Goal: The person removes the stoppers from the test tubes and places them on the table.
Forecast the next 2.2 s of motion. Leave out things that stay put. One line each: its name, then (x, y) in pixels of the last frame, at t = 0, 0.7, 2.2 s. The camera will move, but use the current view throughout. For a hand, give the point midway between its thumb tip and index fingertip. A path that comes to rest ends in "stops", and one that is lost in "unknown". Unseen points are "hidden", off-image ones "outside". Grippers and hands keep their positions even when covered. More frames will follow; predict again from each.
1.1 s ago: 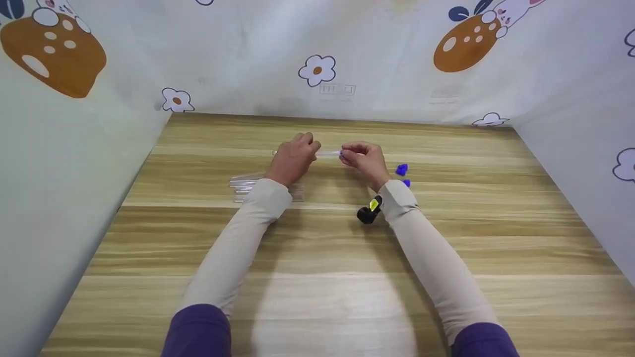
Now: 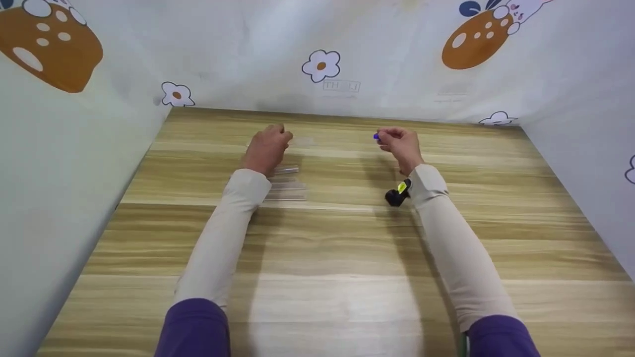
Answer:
clear test tube: (282, 142) (269, 153) (269, 160)
blue stopper: (377, 137) (405, 143) (406, 160)
left hand: (283, 146) (270, 152) (270, 153)
right hand: (375, 135) (401, 141) (412, 155)

